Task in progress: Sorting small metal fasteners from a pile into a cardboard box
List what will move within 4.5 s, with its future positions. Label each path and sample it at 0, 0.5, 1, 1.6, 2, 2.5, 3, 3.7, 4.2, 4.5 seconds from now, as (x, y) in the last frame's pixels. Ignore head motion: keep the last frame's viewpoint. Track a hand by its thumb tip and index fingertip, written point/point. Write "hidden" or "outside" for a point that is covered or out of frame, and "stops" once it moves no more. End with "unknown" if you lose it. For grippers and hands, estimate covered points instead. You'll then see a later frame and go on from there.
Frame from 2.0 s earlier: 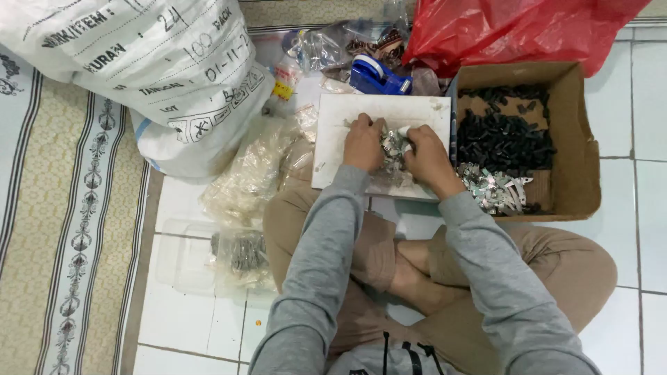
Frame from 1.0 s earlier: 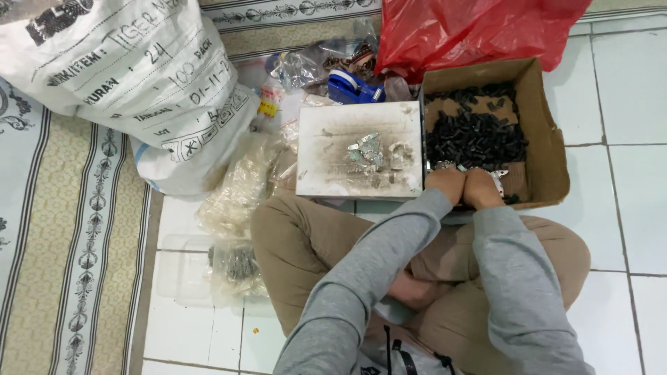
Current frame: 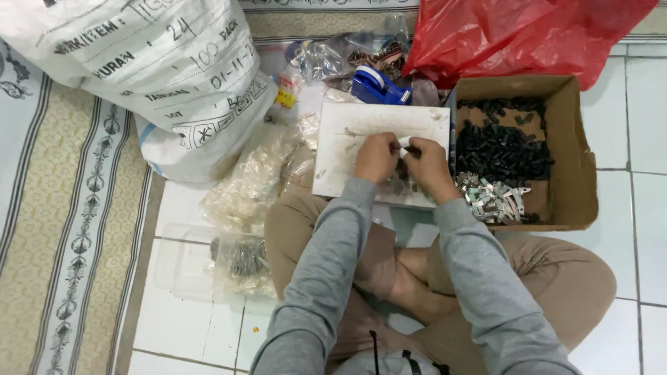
small clear plastic bag: hidden hidden hidden hidden (308, 146) (401, 201) (407, 204) (410, 218) (417, 214) (419, 213)
left hand: (395, 152)/(397, 148) (382, 149)/(383, 148) (389, 154)/(387, 147) (300, 155)/(302, 157) (304, 146)/(305, 146) (400, 202)/(397, 199) (397, 206)/(396, 206) (401, 205)/(401, 208) (406, 205)/(403, 196) (408, 206)/(409, 197)
right hand: (409, 154)/(407, 145) (409, 150)/(409, 148) (408, 164)/(409, 158) (425, 170)/(425, 167) (422, 185)/(425, 178) (417, 201)/(416, 199) (428, 206)/(431, 197) (418, 217)/(433, 200) (417, 226)/(420, 204) (413, 227)/(422, 208)

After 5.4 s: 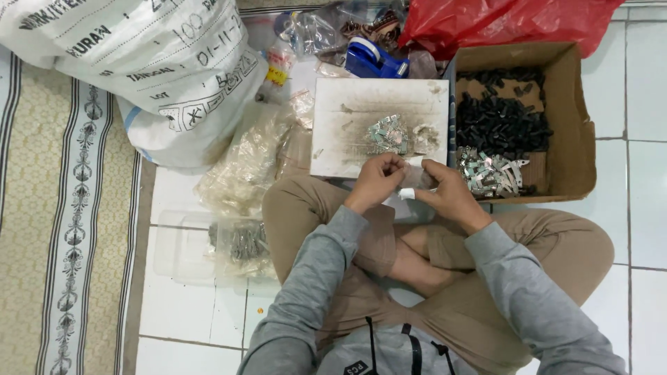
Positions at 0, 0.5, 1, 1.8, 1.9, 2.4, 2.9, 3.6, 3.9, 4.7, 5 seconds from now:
small clear plastic bag: (414, 177) (411, 167) (408, 163) (414, 154) (413, 153) (413, 152) (414, 152) (410, 147) (405, 150) (409, 148) (412, 148)
bunch of silver metal fasteners: (387, 133) (387, 133) (387, 133) (397, 131) (397, 130) (396, 129) (398, 131) (399, 131) (397, 130) (403, 130) (402, 128)
left hand: (404, 171)/(406, 169) (390, 154)/(392, 152) (392, 151)/(390, 145) (389, 140)/(389, 131) (389, 140)/(389, 129) (395, 138)/(391, 130) (396, 139)/(396, 131) (399, 141)/(396, 127) (404, 146)/(403, 141) (406, 146)/(405, 138) (408, 149)/(408, 145)
right hand: (409, 192)/(420, 179) (417, 178)/(426, 173) (415, 174)/(429, 173) (411, 166)/(425, 162) (411, 166)/(425, 161) (409, 166)/(424, 161) (407, 164)/(425, 162) (404, 158)/(417, 150) (399, 159)/(411, 148) (398, 154)/(412, 146) (399, 156)/(412, 138)

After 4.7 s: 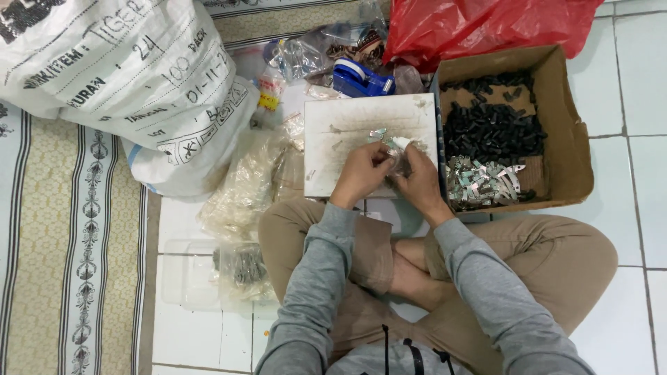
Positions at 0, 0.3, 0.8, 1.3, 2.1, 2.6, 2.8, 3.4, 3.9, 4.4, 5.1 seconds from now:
small clear plastic bag: (397, 164) (400, 163) (403, 166) (410, 164) (410, 163) (408, 161) (407, 161) (400, 167) (401, 162) (414, 160) (407, 162)
bunch of silver metal fasteners: (388, 147) (388, 145) (384, 143) (386, 151) (395, 151) (392, 150) (393, 152) (396, 159) (396, 159) (397, 153) (397, 151)
left hand: (392, 162)/(392, 154) (395, 165)/(395, 161) (390, 160)/(392, 153) (398, 167)/(370, 129) (388, 157)/(387, 145) (381, 155)/(384, 139) (385, 158)/(387, 142) (392, 168)/(393, 155) (390, 145)/(398, 144) (400, 169)/(386, 133) (388, 152)/(389, 146)
right hand: (388, 170)/(401, 161) (389, 171)/(400, 152) (394, 175)/(398, 159) (406, 176)/(416, 167) (405, 177)/(415, 169) (403, 174)/(413, 165) (402, 172)/(412, 164) (398, 175)/(402, 164) (398, 171)/(407, 161) (413, 171)/(421, 154) (403, 173)/(413, 165)

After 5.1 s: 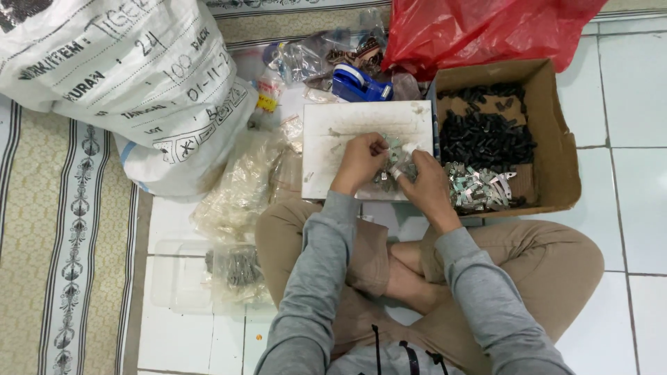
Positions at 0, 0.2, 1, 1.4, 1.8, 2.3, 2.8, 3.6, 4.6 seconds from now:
small clear plastic bag: (403, 166) (399, 167) (399, 165) (398, 168) (398, 168) (376, 160) stops
left hand: (385, 156)/(387, 149) (395, 160)/(394, 155) (393, 161)/(397, 144) (376, 159)/(378, 142) (395, 161)/(403, 154) (388, 186)/(390, 185) (401, 228)/(403, 230) (408, 218)/(413, 199) (389, 218)/(389, 221)
right hand: (401, 176)/(410, 168) (396, 176)/(406, 168) (389, 173)/(403, 168) (395, 180)/(404, 167) (394, 185)/(401, 171) (507, 171)/(469, 186) (424, 203)/(414, 204) (417, 212)/(409, 204) (417, 218)/(414, 198)

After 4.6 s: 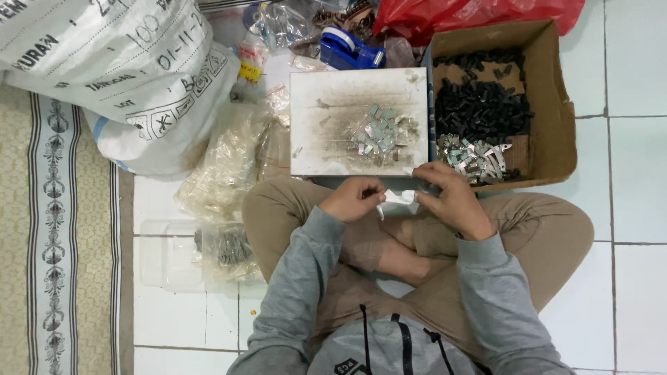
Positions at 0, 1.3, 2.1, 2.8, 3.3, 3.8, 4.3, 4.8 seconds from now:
left hand: (383, 195)/(383, 198) (394, 189)/(394, 185) (380, 181)/(380, 175) (385, 181)/(387, 185) (395, 196)/(400, 201) (379, 194)/(379, 194) (394, 189)/(393, 190) (403, 205)/(406, 187)
right hand: (412, 195)/(410, 174) (388, 194)/(386, 181) (421, 169)/(388, 177) (443, 165)/(393, 176) (393, 201)/(399, 217) (394, 203)/(397, 177) (423, 168)/(391, 174) (410, 189)/(404, 182)

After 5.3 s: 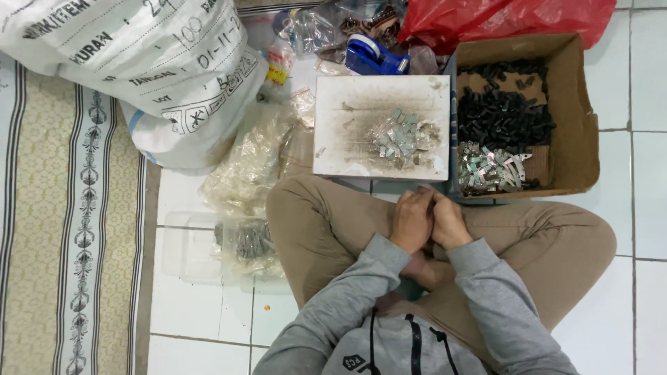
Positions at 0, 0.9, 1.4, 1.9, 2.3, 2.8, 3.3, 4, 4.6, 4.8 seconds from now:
small clear plastic bag: (393, 141) (393, 141) (393, 141) (393, 141) (409, 149) (411, 152) (406, 153) (408, 147) (413, 147) (416, 148)
bunch of silver metal fasteners: (397, 135) (397, 135) (397, 135) (397, 135) (397, 135) (397, 135) (397, 135) (411, 131) stops
left hand: (430, 204)/(436, 192) (423, 203)/(420, 207) (430, 193)/(427, 201) (404, 169)/(402, 167) (413, 152)/(422, 149) (415, 167)/(420, 160) (382, 126)/(374, 123) (405, 144)/(405, 140) (419, 153)/(423, 139) (418, 151)/(424, 142)
right hand: (428, 190)/(427, 193) (430, 204)/(436, 193) (429, 193)/(435, 180) (435, 183)/(439, 172) (418, 158)/(424, 141) (413, 163)/(425, 146) (417, 167)/(417, 151) (418, 147)/(414, 144) (415, 150)/(424, 131) (422, 147)/(427, 130)

